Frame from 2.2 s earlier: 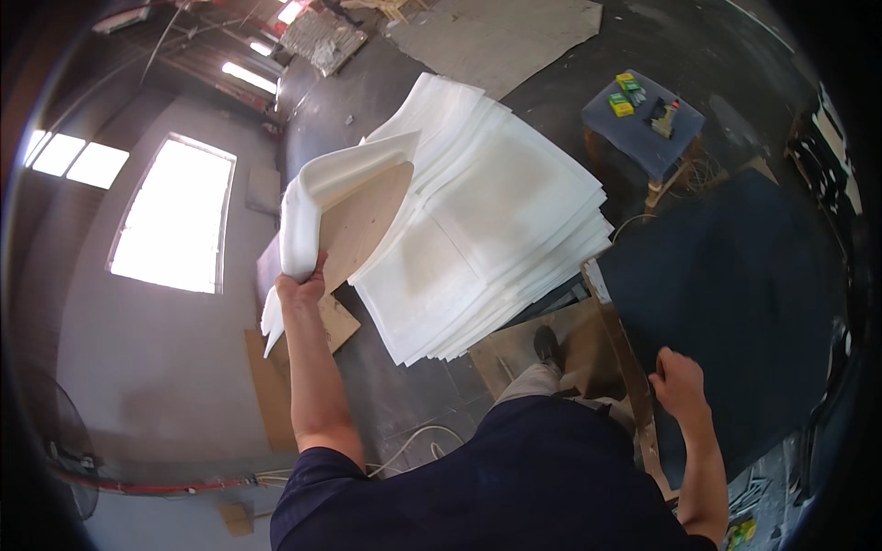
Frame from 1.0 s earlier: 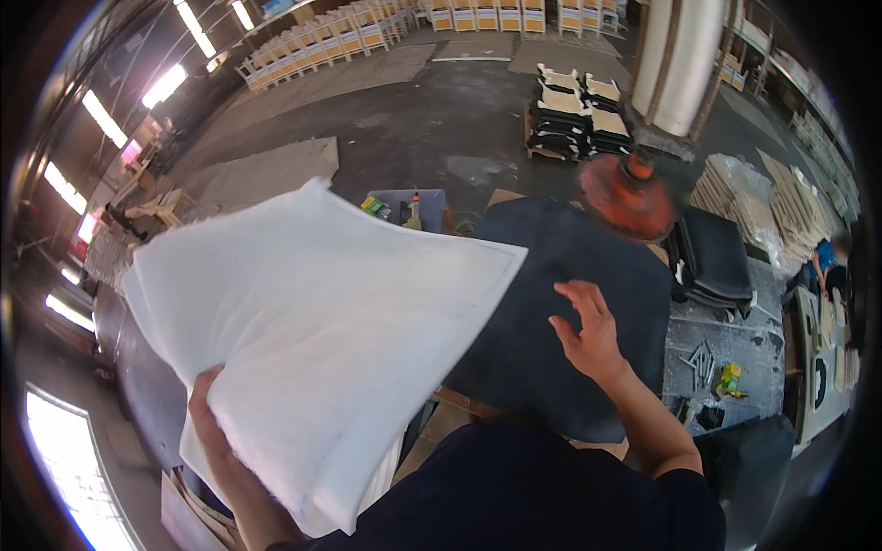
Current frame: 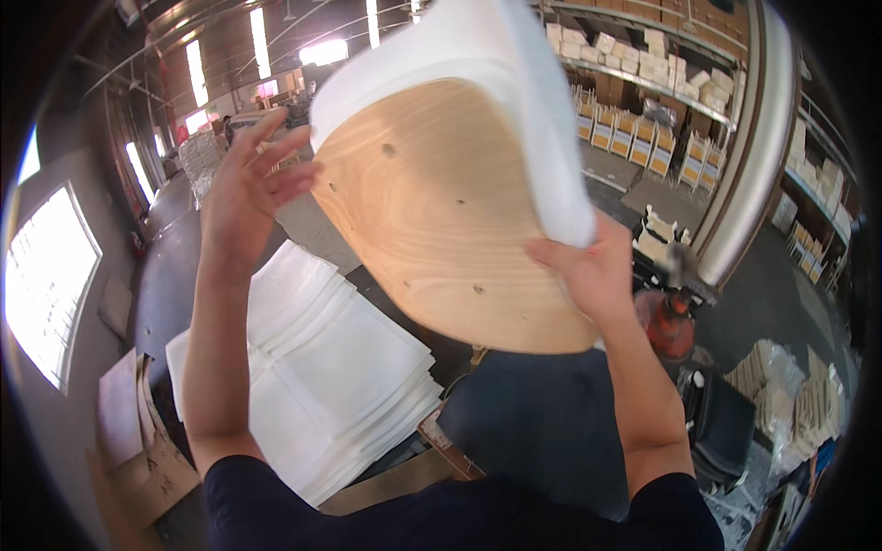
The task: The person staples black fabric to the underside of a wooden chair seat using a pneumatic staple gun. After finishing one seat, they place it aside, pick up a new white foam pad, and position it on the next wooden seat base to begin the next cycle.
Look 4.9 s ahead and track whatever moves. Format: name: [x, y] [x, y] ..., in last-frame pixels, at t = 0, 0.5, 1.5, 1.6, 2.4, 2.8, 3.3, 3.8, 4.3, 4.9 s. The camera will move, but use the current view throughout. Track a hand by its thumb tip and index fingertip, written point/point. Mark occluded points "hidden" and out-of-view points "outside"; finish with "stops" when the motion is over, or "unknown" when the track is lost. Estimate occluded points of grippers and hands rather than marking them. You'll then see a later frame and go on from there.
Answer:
wooden seat base with white foam pad: [448, 207] [455, 184] [502, 343] [519, 343] [579, 402] [574, 415] [571, 424] [566, 417] [566, 416] [575, 421]
left hand: [240, 145]/[284, 141] [336, 277]/[351, 263] [359, 319]/[376, 304] [373, 309]/[390, 295] [504, 347]/[518, 340] [510, 357]/[523, 351] [508, 362]/[521, 355] [501, 362]/[518, 350] [502, 357]/[508, 346] [517, 463]/[549, 443]
right hand: [528, 246]/[539, 215] [650, 198]/[653, 173] [590, 355]/[590, 351] [607, 355]/[604, 351] [652, 431]/[664, 417] [645, 436]/[659, 423] [638, 441]/[651, 429] [634, 442]/[649, 431] [631, 442]/[646, 431] [635, 444]/[660, 442]

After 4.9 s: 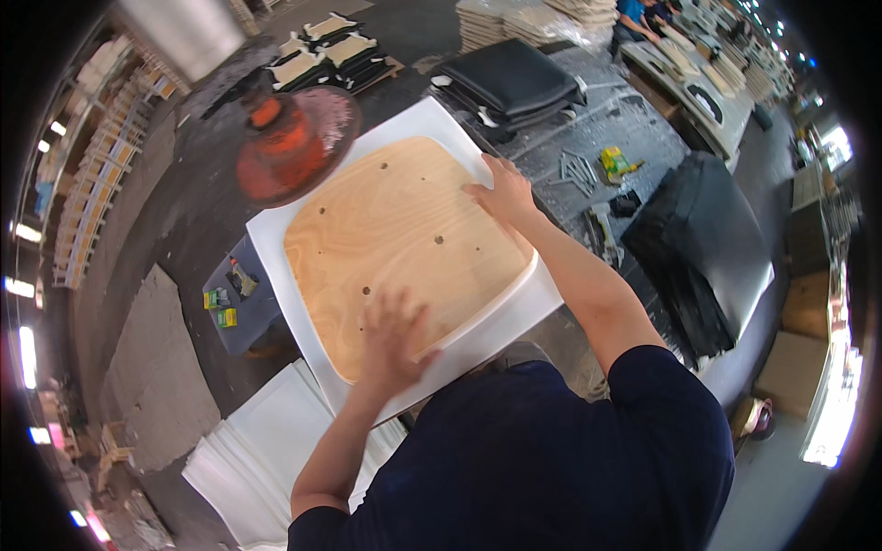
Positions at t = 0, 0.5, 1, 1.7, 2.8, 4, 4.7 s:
left hand: [423, 342]/[411, 299] [463, 360]/[475, 322] [450, 341]/[449, 328] [469, 337]/[459, 293] [477, 327]/[467, 278] [304, 279]/[268, 289] [307, 288]/[274, 285]
right hand: [467, 187]/[483, 154] [543, 244]/[554, 226] [536, 203]/[527, 203] [517, 221]/[509, 229] [495, 317]/[485, 322] [443, 180]/[447, 156] [441, 188]/[445, 165]

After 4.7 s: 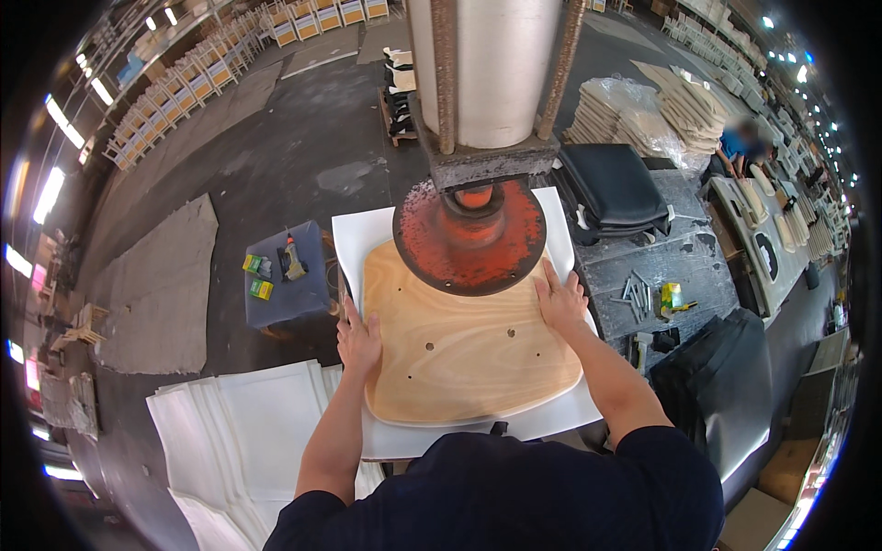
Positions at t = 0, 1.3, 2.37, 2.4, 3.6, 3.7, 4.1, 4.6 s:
left hand: [376, 313]/[343, 294] [383, 324]/[362, 304] [371, 328]/[352, 312] [371, 330]/[352, 313] [380, 336]/[357, 321] stops

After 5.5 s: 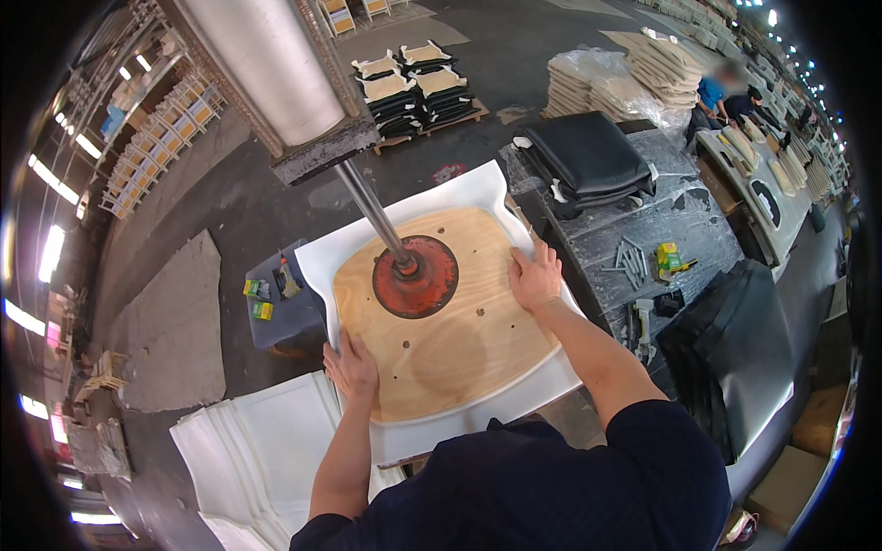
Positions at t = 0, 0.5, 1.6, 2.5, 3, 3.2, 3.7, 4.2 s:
black fabric sheet: hidden hidden [337, 343] [509, 272] [509, 272] [509, 272] [509, 272] [474, 405]
left hand: [357, 337]/[340, 326] [358, 338]/[341, 327] [360, 386]/[353, 391] [421, 361]/[401, 327] [422, 366]/[409, 336] [415, 356]/[403, 329] [419, 433]/[436, 437] [434, 404]/[451, 414]
right hand: [511, 263]/[512, 249] [512, 262]/[513, 247] [542, 293]/[550, 289] [478, 329]/[478, 297] [479, 336]/[481, 301] [476, 328]/[479, 294] [560, 368]/[552, 375] [521, 364]/[516, 387]

